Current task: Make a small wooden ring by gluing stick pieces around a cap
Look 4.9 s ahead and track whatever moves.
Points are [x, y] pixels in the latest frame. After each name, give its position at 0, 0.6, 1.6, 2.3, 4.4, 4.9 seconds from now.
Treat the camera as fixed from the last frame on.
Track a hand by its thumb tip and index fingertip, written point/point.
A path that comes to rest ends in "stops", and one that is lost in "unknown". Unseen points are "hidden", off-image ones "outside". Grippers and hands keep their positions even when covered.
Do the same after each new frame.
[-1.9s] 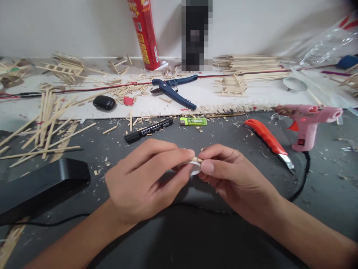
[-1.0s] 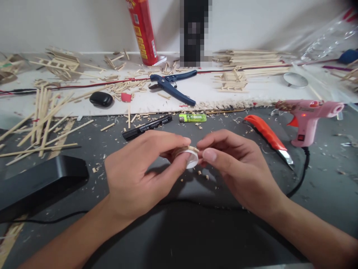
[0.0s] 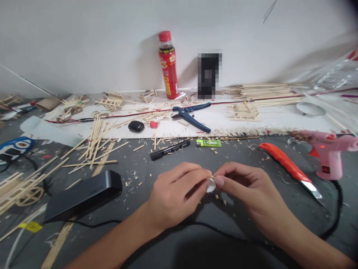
white plastic bottle cap: [210, 185] [210, 187] [212, 187] [214, 192] [217, 194] [209, 182]
curved strip of glued wooden pieces: [211, 179] [210, 180] [214, 180] [216, 183] [218, 185] hidden
left hand: [208, 179]/[213, 178] [205, 179]/[214, 180] [207, 179]/[213, 180] [208, 180]/[213, 180] [211, 184]/[220, 184] [206, 173]/[210, 173]
right hand: [210, 180]/[213, 184] [209, 184]/[213, 186] [216, 179]/[217, 183] [217, 184]/[220, 187] [300, 147]/[304, 144] unknown

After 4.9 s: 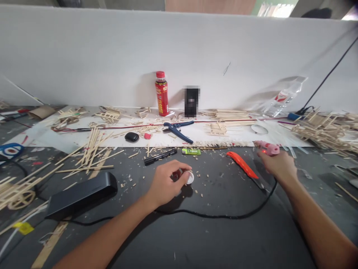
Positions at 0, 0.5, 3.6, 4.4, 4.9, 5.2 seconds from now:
white plastic bottle cap: [190, 178] [187, 173] [192, 178] [177, 162] [183, 171] [190, 184]
pink hot glue gun: [263, 155] [257, 160] [269, 150] [264, 155] stops
curved strip of glued wooden pieces: hidden hidden hidden hidden [181, 164] [189, 176]
left hand: [188, 171]/[190, 171] [188, 169]/[186, 167] [192, 171]/[189, 172] [177, 156]/[176, 158] [179, 165]/[179, 165] [185, 177]/[188, 175]

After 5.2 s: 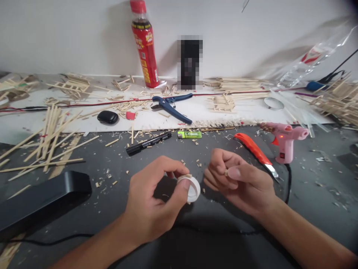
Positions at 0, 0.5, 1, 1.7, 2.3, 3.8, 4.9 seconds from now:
white plastic bottle cap: [190, 188] [192, 190] [189, 186] [193, 186] stops
curved strip of glued wooden pieces: [187, 176] [190, 178] [187, 176] [189, 179] [192, 178] [194, 175] [195, 178]
short wooden stick piece: [227, 172] [214, 170] [206, 173] [198, 178] stops
left hand: [181, 177]/[187, 175] [183, 178]/[189, 178] [182, 174]/[187, 177] [187, 175]/[189, 179] [189, 174]/[192, 177] [191, 174]/[194, 173] [190, 177]/[195, 174]
right hand: [226, 175]/[226, 175] [212, 167]/[212, 174] [207, 172]/[207, 169] [199, 179]/[200, 180] [197, 179]/[201, 181] [194, 179]/[198, 175] [195, 179]/[198, 180]

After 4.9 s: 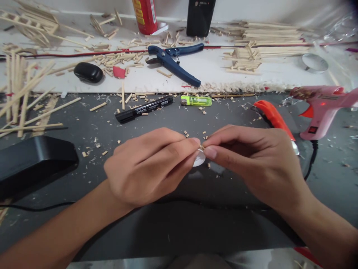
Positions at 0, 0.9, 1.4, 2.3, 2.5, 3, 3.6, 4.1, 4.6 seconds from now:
white plastic bottle cap: [199, 157] [194, 151] [200, 158] [191, 144] [187, 141] [191, 143] [171, 120] [190, 139] [194, 147]
pink hot glue gun: [324, 104] [324, 104] [324, 104] [324, 104] [324, 104] [324, 104] [325, 105] outside [271, 148]
curved strip of glued wooden pieces: [200, 149] [195, 155] [191, 158] hidden hidden hidden hidden hidden [194, 136]
left hand: [193, 148]/[201, 144] [192, 141]/[198, 141] [189, 153]/[193, 148] [188, 137]/[191, 144] [187, 134]/[190, 139] [186, 130]/[192, 139] [179, 112]/[170, 113] [192, 132]/[180, 114] [196, 140]/[194, 136]
right hand: [200, 150]/[204, 152] [197, 147]/[198, 149] [229, 112]/[213, 121] [215, 134]/[212, 127] [218, 128]/[216, 129] [291, 122]/[319, 145] [297, 108]/[301, 108] [330, 104]/[327, 118] [240, 162]/[234, 166]

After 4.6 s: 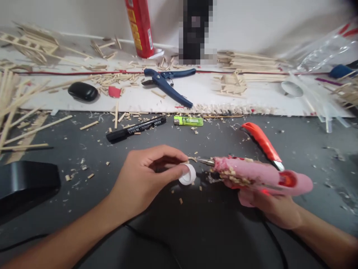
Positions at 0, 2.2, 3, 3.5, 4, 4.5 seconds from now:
white plastic bottle cap: [187, 174] [180, 160] [176, 158] [189, 195] stops
pink hot glue gun: [260, 179] [257, 141] stops
curved strip of glued wooden pieces: [186, 162] hidden hidden [184, 182] [187, 185] [193, 185]
short wooden stick piece: hidden hidden hidden [222, 187] [201, 188] [200, 188]
left hand: [189, 166]/[187, 162] [181, 154]/[175, 145] [174, 152]/[171, 141] [184, 183]/[177, 190] [178, 180]/[187, 190] [184, 183]/[193, 187]
right hand: [233, 190]/[227, 193] [269, 135]/[270, 134] [188, 204]/[185, 210] [210, 188]/[225, 181] [200, 198]/[206, 191] [198, 201]/[209, 188]

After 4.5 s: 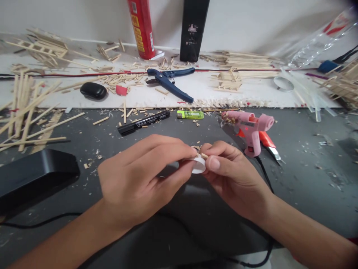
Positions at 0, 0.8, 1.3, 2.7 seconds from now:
white plastic bottle cap: [197, 164] [196, 163] [195, 164] [178, 139]
curved strip of glued wooden pieces: [198, 155] [196, 156] [196, 157] [174, 130]
left hand: [191, 156]/[199, 155] [189, 154]/[199, 157] [189, 158]/[199, 157] [175, 132]/[177, 122]
right hand: [203, 164]/[211, 157] [194, 167]/[202, 156] [195, 163]/[200, 158] [203, 146]/[195, 144]

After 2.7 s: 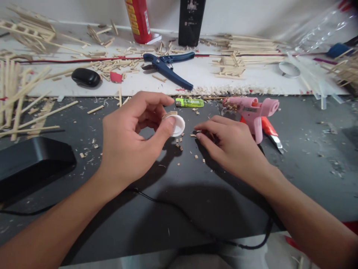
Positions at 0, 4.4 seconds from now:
white plastic bottle cap: [176, 125] [192, 144]
curved strip of glued wooden pieces: [171, 114] [189, 135]
left hand: [172, 117]/[174, 105] [189, 137]/[190, 136]

